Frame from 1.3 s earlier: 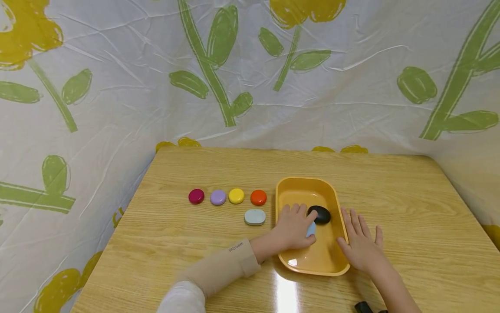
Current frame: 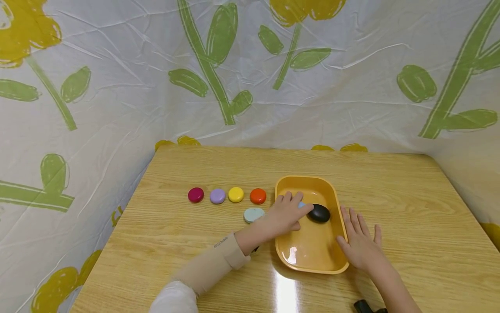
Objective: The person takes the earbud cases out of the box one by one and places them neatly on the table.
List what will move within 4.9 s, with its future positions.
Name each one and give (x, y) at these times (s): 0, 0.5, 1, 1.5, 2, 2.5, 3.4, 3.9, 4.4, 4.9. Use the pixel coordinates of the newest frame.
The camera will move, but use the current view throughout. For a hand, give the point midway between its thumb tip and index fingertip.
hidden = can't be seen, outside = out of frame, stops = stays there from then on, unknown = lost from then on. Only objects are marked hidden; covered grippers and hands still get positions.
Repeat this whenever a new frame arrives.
light blue earbud case: (302, 207) (253, 199) (230, 215) stops
black oval earbud case: (319, 213) (319, 213) (319, 213) (319, 213) (319, 213) (319, 213) (320, 213) (320, 214) (312, 205) (271, 195)
left hand: (313, 216) (265, 208) (241, 218) (244, 221) (248, 215) (296, 201) (333, 216) (334, 218) (326, 210) (285, 200)

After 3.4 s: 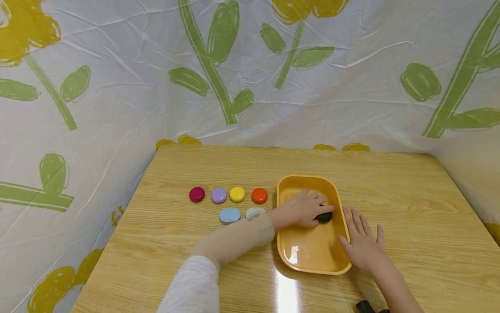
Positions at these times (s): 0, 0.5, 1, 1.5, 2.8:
black oval earbud case: (322, 214) (322, 214) (314, 205) (273, 195) (204, 214)
left hand: (335, 217) (336, 218) (329, 210) (286, 200) (218, 216)

